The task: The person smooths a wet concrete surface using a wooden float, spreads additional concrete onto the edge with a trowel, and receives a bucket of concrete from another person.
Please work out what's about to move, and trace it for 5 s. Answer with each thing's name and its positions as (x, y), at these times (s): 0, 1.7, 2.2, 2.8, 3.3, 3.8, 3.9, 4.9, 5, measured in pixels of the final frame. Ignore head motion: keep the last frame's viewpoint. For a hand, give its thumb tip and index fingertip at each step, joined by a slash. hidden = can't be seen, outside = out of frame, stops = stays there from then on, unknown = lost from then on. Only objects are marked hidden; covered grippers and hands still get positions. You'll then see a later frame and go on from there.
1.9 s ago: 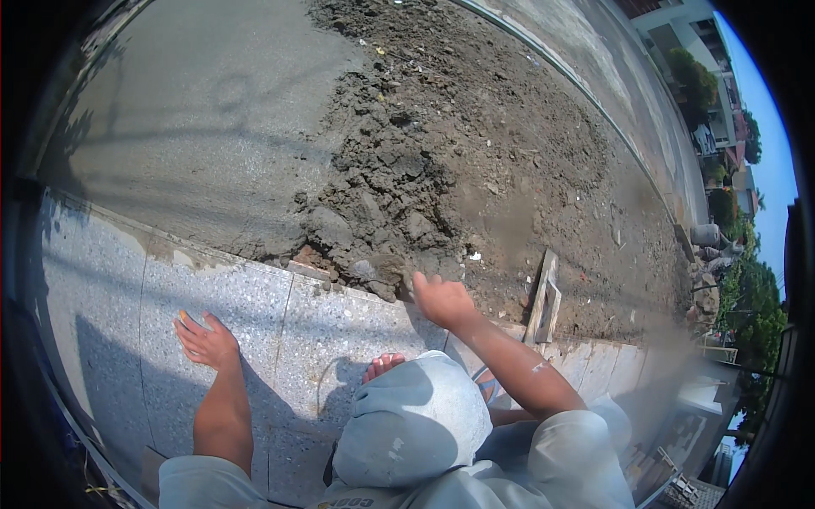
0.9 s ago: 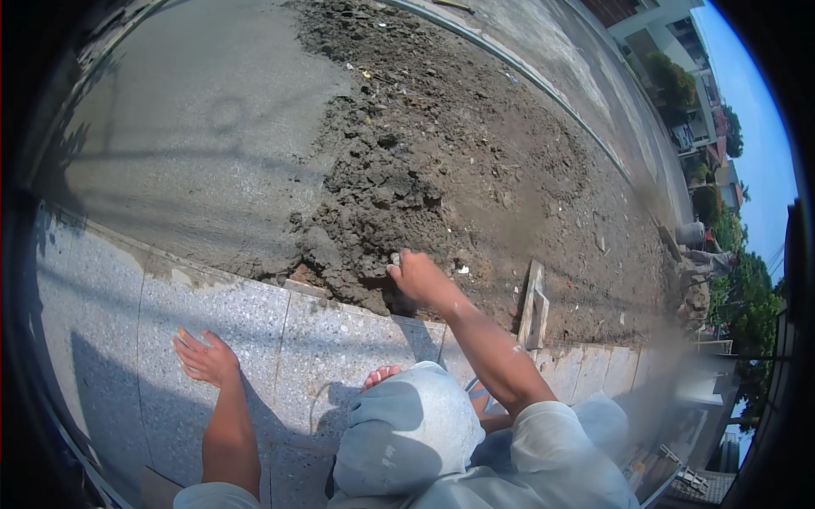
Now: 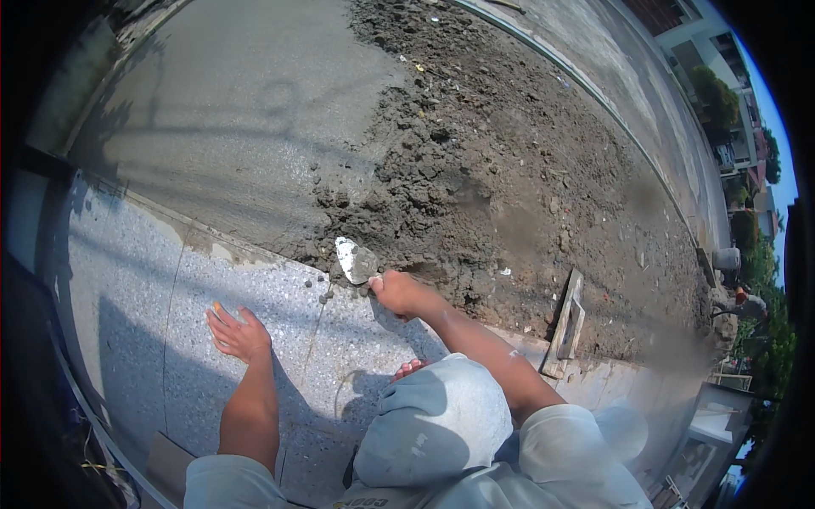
metal trowel with wooden handle: (359, 265) (470, 266) (489, 264) (411, 274) (373, 232) (338, 250) (342, 263) (341, 250) (349, 218)
right hand: (374, 275)/(393, 297) (480, 287)/(496, 308) (498, 277)/(516, 303) (437, 287)/(453, 279) (392, 250)/(408, 249) (351, 259)/(373, 280) (363, 264)/(386, 269) (377, 271)/(375, 254) (381, 266)/(382, 244)

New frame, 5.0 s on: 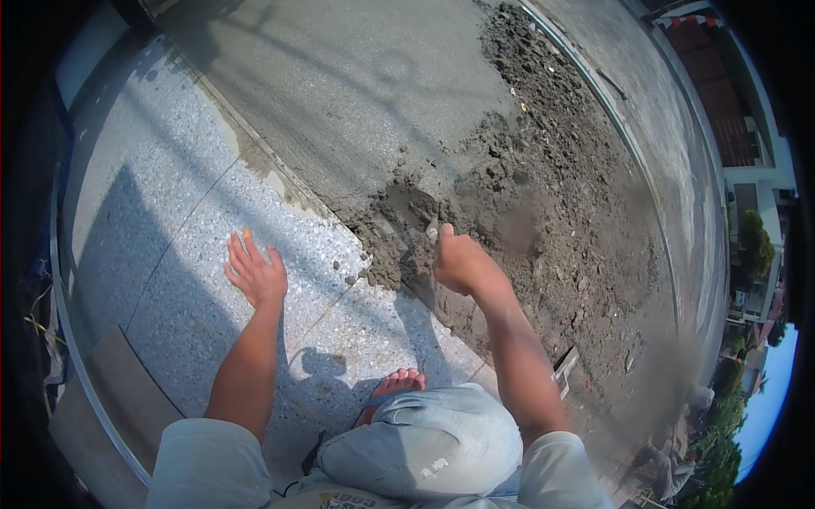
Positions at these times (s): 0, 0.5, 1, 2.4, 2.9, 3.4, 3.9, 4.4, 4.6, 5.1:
metal trowel with wooden handle: (419, 213) (403, 238) (388, 238) (389, 233) (393, 238) (439, 240) (444, 304) (459, 322) (482, 299) (482, 324)
right hand: (429, 270)/(438, 250) (420, 270)/(424, 255) (412, 268)/(416, 247) (406, 265)/(406, 244) (417, 278)/(417, 251) (455, 308)/(458, 289) (465, 335)/(465, 320) (478, 352)/(480, 339) (491, 358)/(493, 346) (504, 359)/(505, 347)

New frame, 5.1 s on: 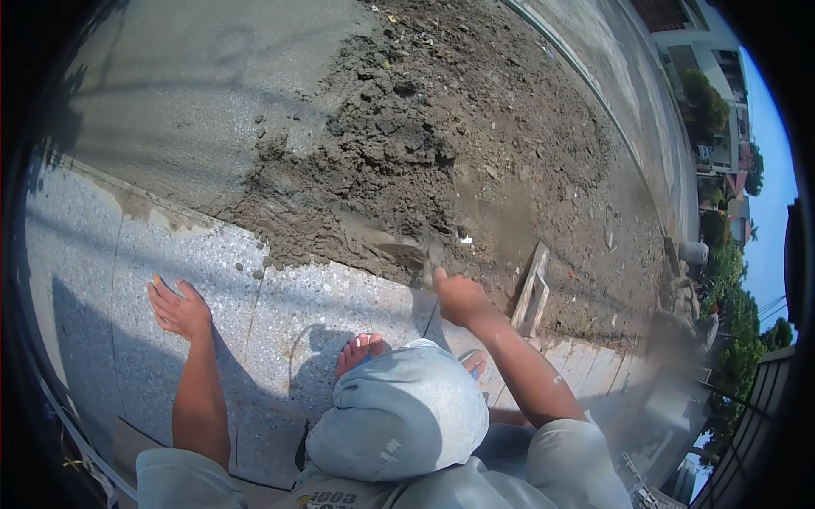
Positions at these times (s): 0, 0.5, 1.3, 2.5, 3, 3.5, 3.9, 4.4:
metal trowel with wooden handle: (415, 260) (433, 279) (451, 271) (333, 291) (377, 267) (371, 283) (300, 194) (342, 234)
right hand: (453, 289)/(450, 276) (463, 298)/(458, 284) (477, 302)/(477, 286) (322, 292)/(317, 297) (384, 291)/(387, 297) (377, 307)/(377, 310) (319, 221)/(333, 224) (355, 260)/(356, 270)

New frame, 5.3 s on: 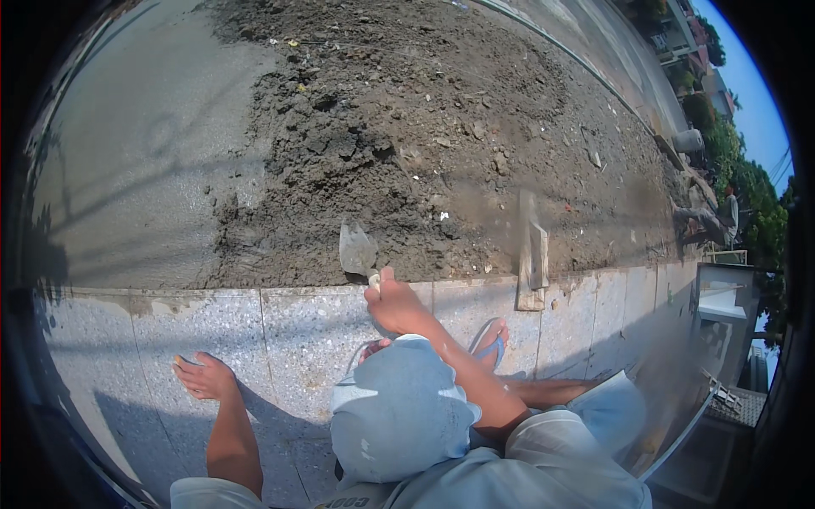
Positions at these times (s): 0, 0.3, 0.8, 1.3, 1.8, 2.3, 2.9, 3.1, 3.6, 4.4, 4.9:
metal trowel with wooden handle: (360, 256) (402, 265) (345, 161) (345, 173) (327, 126) (330, 177) (314, 108) (304, 94) (361, 144) (366, 203) (294, 174)
right hand: (374, 293)/(388, 284) (423, 298)/(428, 282) (344, 185)/(348, 190) (374, 184)/(374, 176) (349, 121)/(366, 117) (348, 174)/(365, 172) (332, 110)/(345, 109) (323, 86)/(345, 89) (373, 157)/(382, 172) (368, 204)/(362, 221) (316, 195)/(327, 189)

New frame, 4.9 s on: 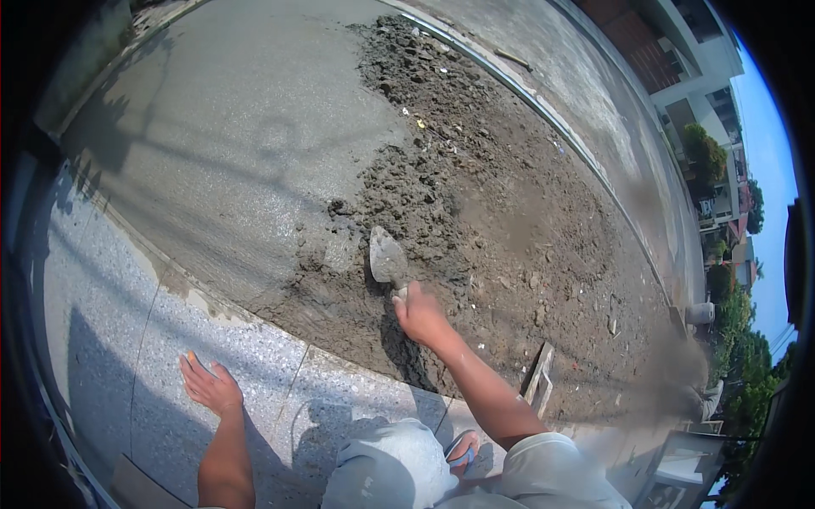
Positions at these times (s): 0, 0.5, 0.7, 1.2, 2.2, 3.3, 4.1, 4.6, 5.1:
metal trowel with wooden handle: (388, 262) (417, 197) (438, 192) (379, 227) (401, 175) (316, 284) (389, 295) (453, 225) (472, 256)
right hand: (400, 291)/(409, 290) (429, 216)/(438, 216) (438, 211)/(445, 224) (395, 245)/(406, 245) (411, 183)/(420, 196) (355, 299)/(356, 288) (416, 306)/(422, 295) (460, 253)/(464, 244) (478, 279)/(484, 271)

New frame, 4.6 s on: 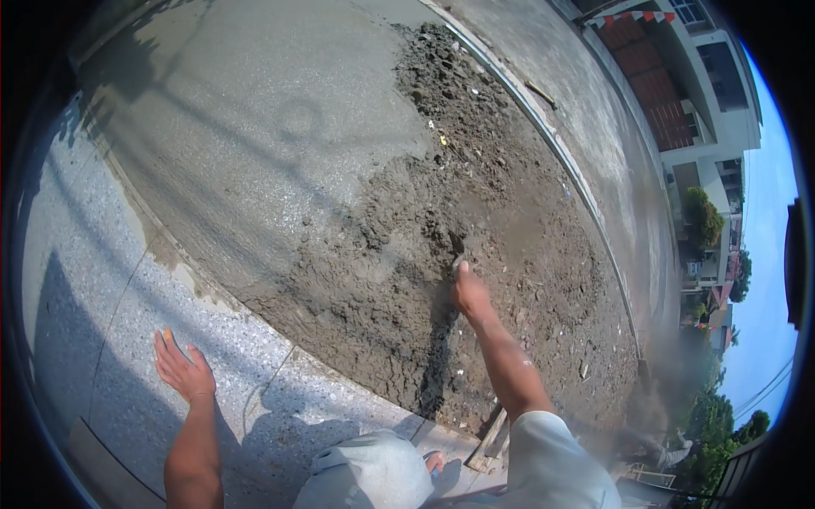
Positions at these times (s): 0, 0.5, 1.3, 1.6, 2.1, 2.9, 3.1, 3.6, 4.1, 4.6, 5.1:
metal trowel with wooden handle: (457, 249) (470, 283) (447, 334) (471, 302) (446, 305) (416, 350) (367, 355) (416, 378) (366, 354) (435, 377) (319, 317)
right hand: (458, 278)/(463, 269) (472, 307)/(479, 301) (448, 371)/(456, 362) (462, 327)/(470, 325) (448, 332)/(458, 331) (408, 380)/(419, 379) (378, 388)/(389, 385) (419, 407)/(428, 401) (352, 376)/(354, 385) (435, 404)/(444, 401) (328, 353)/(332, 357)

